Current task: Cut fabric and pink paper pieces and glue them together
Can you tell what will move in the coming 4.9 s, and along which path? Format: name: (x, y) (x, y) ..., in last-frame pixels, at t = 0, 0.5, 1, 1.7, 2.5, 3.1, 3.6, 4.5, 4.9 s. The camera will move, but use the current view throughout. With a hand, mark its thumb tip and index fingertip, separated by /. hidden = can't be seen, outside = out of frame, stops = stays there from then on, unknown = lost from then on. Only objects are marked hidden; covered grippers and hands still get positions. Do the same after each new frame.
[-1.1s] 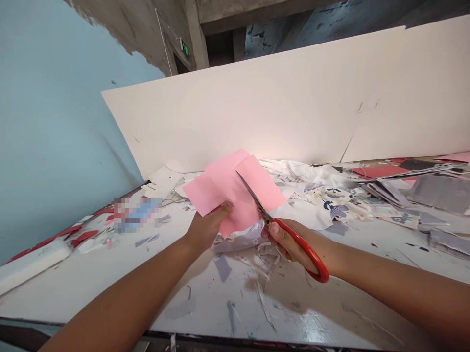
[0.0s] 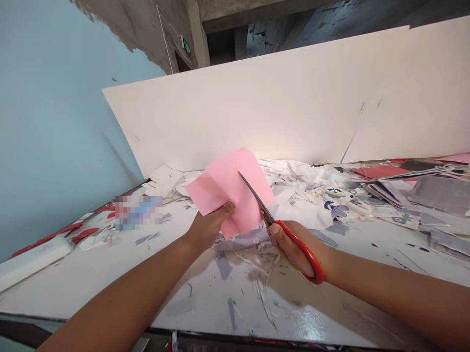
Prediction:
red and yellow scissors: (275, 226) (275, 226) (275, 225) (272, 226) (282, 220) (283, 222) (300, 205) (343, 212) (343, 212)
large pink paper sheet: (228, 191) (228, 191) (233, 192) (227, 191) (218, 196) (208, 188) (203, 202) (191, 217) (191, 217)
small pink rectangular piece: hidden hidden hidden hidden (241, 224) (241, 224) (241, 224) (247, 222) (242, 204)
left hand: (234, 202)/(235, 196) (235, 204)/(235, 198) (240, 207)/(236, 210) (233, 202)/(231, 200) (221, 197)/(222, 191) (206, 185)/(204, 187) (225, 209)/(217, 218) (231, 220)/(237, 217) (232, 203)/(228, 207)
right hand: (268, 225)/(285, 247) (267, 238)/(276, 248) (268, 229)/(285, 243) (267, 238)/(277, 245) (271, 235)/(287, 240) (273, 237)/(292, 241) (291, 213)/(305, 213) (289, 219)/(286, 212) (293, 206)/(296, 213)

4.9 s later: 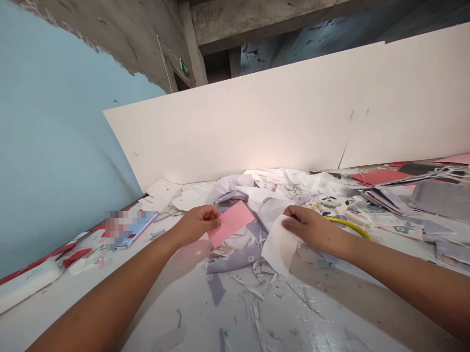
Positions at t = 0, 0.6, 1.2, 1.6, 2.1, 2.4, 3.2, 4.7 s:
small pink rectangular piece: (231, 222) (244, 240) (244, 233) (244, 237) (243, 235) (243, 236) (243, 236) (214, 201)
left hand: (222, 220)/(219, 223) (236, 233)/(229, 239) (231, 233)/(224, 221) (232, 234)/(223, 227) (230, 231)/(221, 228) (231, 230)/(219, 232) (231, 228)/(218, 232) (204, 210)/(198, 210)
right hand: (286, 220)/(290, 227) (255, 222)/(246, 222) (259, 225)/(254, 223) (259, 230)/(259, 229) (260, 235)/(264, 227) (261, 232)/(262, 228) (260, 235)/(265, 230) (288, 214)/(289, 207)

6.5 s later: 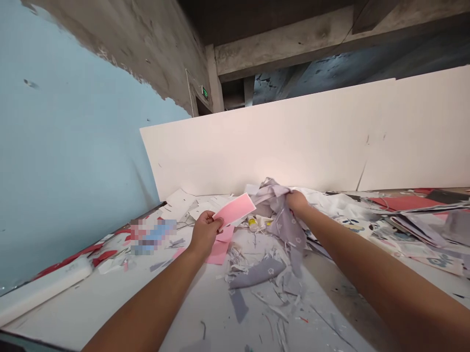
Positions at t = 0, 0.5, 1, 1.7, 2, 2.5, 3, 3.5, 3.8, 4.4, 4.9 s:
small pink rectangular piece: (234, 210) (235, 212) (235, 212) (264, 255) (263, 257) (263, 257) (263, 257) (263, 257) (261, 257) (257, 259) (257, 258)
small glue bottle with yellow label: (252, 222) (252, 223) (263, 209) (281, 201) (266, 214) (255, 221) (240, 211) (269, 207) (269, 219) (267, 231) (264, 233)
left hand: (224, 218)/(217, 219) (225, 220)/(219, 218) (225, 220)/(218, 219) (249, 250)/(248, 238) (254, 243)/(252, 227) (247, 233)/(246, 236) (237, 224)/(237, 225) (244, 249)/(245, 243) (244, 254)/(246, 250) (240, 252)/(242, 251) (239, 251)/(241, 249)
right hand: (280, 195)/(282, 192) (251, 229)/(254, 224) (265, 204)/(265, 203) (284, 194)/(284, 196) (269, 207)/(270, 207) (266, 227)/(266, 219) (251, 217)/(247, 207) (265, 206)/(269, 213) (262, 217)/(265, 222) (259, 232)/(264, 229) (259, 232)/(263, 230)

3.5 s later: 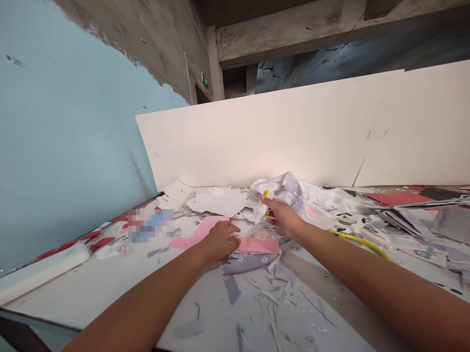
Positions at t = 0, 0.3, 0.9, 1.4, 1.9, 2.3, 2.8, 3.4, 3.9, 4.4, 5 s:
small glue bottle with yellow label: (265, 198) (265, 209) (262, 221) (259, 223) (260, 224) (259, 224) (259, 224) (260, 224) (260, 225) (258, 226) (255, 228)
right hand: (261, 197)/(265, 204) (258, 208)/(261, 213) (255, 222)/(260, 220) (254, 223)/(259, 221) (254, 223)/(259, 221) (254, 223)/(258, 221) (254, 223)/(259, 221) (253, 223)/(258, 220) (254, 224)/(258, 222) (252, 227)/(257, 224) (250, 229)/(256, 228)

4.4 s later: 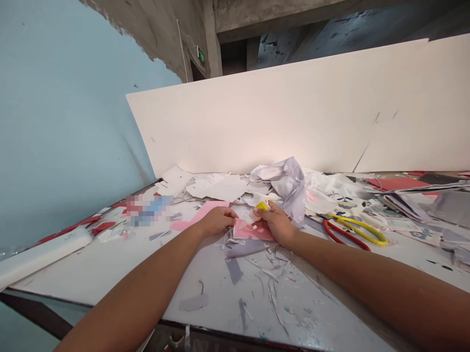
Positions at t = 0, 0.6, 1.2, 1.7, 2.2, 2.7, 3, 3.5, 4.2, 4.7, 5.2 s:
small glue bottle with yellow label: (261, 208) (259, 210) (260, 210) (267, 209) (280, 210) (290, 210) (292, 207) (287, 204) (287, 199) (320, 159) (270, 213)
right hand: (254, 210)/(259, 208) (252, 212)/(258, 211) (254, 210)/(259, 210) (261, 211)/(266, 211) (274, 213)/(275, 209) (284, 213)/(284, 211) (286, 210)/(285, 208) (281, 206)/(285, 205) (281, 198)/(287, 199) (311, 164)/(315, 160) (268, 224)/(266, 212)

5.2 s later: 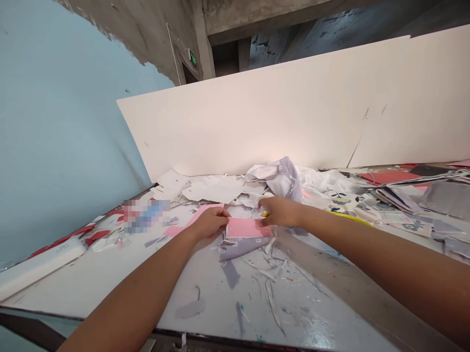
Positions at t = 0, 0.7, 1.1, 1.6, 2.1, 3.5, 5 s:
small glue bottle with yellow label: (264, 213) (277, 206) (298, 176) (275, 197) (273, 199) (274, 197) (251, 195)
right hand: (263, 224)/(261, 212) (283, 216)/(271, 208) (298, 178)/(294, 172) (273, 203)/(273, 196) (271, 204)/(271, 197) (272, 200)/(274, 194) (249, 199)/(251, 193)

